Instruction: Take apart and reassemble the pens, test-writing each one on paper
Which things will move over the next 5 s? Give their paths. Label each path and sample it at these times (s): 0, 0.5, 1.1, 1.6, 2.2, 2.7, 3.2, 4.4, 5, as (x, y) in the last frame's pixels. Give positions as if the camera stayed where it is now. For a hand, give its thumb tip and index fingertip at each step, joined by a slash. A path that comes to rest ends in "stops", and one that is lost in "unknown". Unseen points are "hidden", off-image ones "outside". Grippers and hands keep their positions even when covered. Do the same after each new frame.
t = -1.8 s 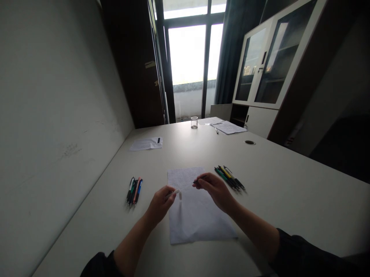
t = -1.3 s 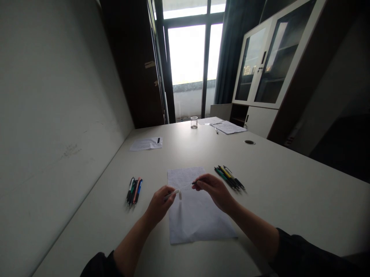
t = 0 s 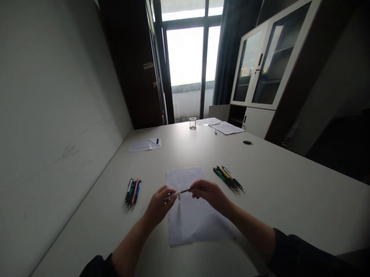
white pen barrel: (172, 195) (172, 196) (168, 191) (167, 187) (165, 186) (165, 187) (168, 189) (172, 194) (175, 196)
thin dark pen refill: (185, 191) (185, 193) (181, 185) (178, 181) (177, 181) (177, 182) (179, 186) (181, 192) hidden
white pen grip and tip section: (179, 198) (179, 198) (179, 198) (179, 198) (192, 180) (190, 178) (191, 182) (188, 191) (185, 195)
left hand: (176, 197)/(177, 196) (176, 198)/(178, 196) (171, 192)/(174, 190) (168, 188)/(171, 187) (167, 188)/(169, 187) (167, 189)/(169, 188) (169, 191)/(172, 189) (175, 196)/(177, 194) (178, 197)/(181, 194)
right hand: (192, 191)/(191, 189) (192, 192)/(193, 195) (189, 194)/(187, 190) (181, 202)/(173, 193) (193, 182)/(192, 179) (195, 179)/(193, 177) (193, 183)/(191, 180) (188, 190)/(188, 193) (187, 192)/(188, 195)

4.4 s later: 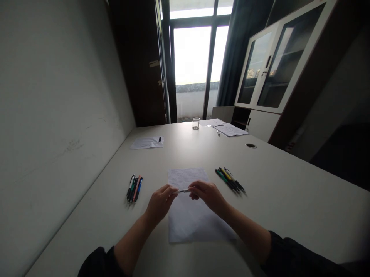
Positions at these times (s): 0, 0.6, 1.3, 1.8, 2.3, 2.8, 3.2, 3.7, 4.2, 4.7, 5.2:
right hand: (190, 189)/(190, 192) (189, 191)/(190, 194) (188, 193)/(189, 193) (189, 190)/(192, 201) (188, 192)/(189, 194) (189, 192)/(191, 197) (188, 193)/(189, 192) (190, 191)/(188, 188) stops

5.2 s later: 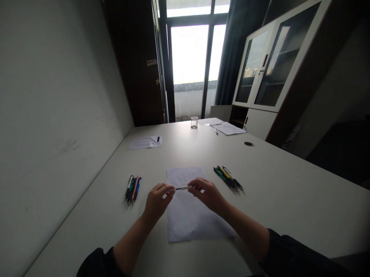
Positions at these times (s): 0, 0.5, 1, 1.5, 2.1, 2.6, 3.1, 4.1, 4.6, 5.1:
white pen barrel: (172, 189) (174, 190) (171, 190) (175, 192) (179, 194) stops
left hand: (173, 191)/(176, 190) (174, 192)/(176, 192) (173, 191)/(175, 190) (175, 193)/(177, 193) (179, 197)/(178, 193) stops
right hand: (189, 190)/(189, 188) (189, 192)/(189, 189) (191, 189)/(191, 186) (188, 193)/(189, 191) (187, 194)/(188, 193) (188, 191)/(192, 201) (187, 192)/(188, 191) (188, 191)/(192, 199) (187, 192)/(186, 190) (188, 191)/(190, 194)

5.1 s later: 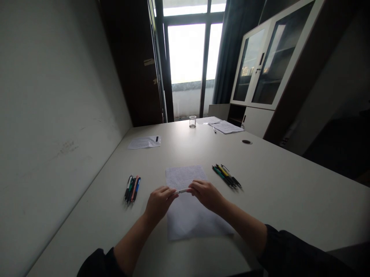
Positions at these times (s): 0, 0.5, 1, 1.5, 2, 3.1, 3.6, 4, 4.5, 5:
right hand: (187, 190)/(190, 193) (187, 191)/(187, 189) (187, 191)/(188, 192) (187, 192)/(190, 197) (186, 194)/(185, 189) (185, 194)/(186, 193) (186, 193)/(190, 204) (187, 194)/(188, 194) (186, 194)/(192, 205) (186, 194)/(188, 195)

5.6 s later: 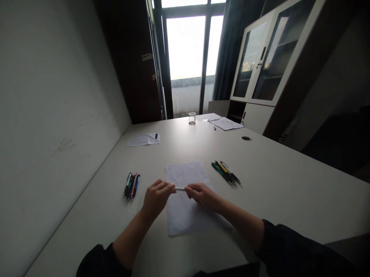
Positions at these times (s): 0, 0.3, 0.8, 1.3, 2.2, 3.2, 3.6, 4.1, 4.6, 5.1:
white pen barrel: (179, 189) (180, 188) (180, 177) (198, 174) (196, 179) (186, 196) (180, 190) (181, 193) (181, 190) (180, 188)
white pen grip and tip section: hidden hidden (188, 184) (194, 189) (195, 194) hidden hidden hidden hidden hidden
left hand: (176, 191)/(177, 187) (176, 192)/(177, 187) (169, 183)/(165, 174) (168, 183)/(167, 177) (169, 184)/(170, 181) (180, 198)/(185, 190) (173, 190)/(175, 187) (178, 195)/(181, 191) (176, 193)/(178, 194) (175, 191)/(177, 192)
right hand: (184, 188)/(190, 199) (184, 192)/(182, 190) (188, 186)/(184, 180) (193, 180)/(204, 156) (195, 175)/(197, 160) (187, 206)/(177, 184) (187, 195)/(185, 199) (185, 191)/(185, 199) (185, 192)/(185, 193) (185, 189)/(186, 193)

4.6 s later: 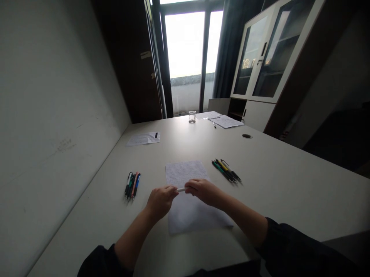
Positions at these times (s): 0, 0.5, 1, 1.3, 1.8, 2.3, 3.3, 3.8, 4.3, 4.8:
right hand: (185, 190)/(185, 192) (186, 188)/(187, 191) (186, 186)/(188, 190) (186, 188)/(187, 185) stops

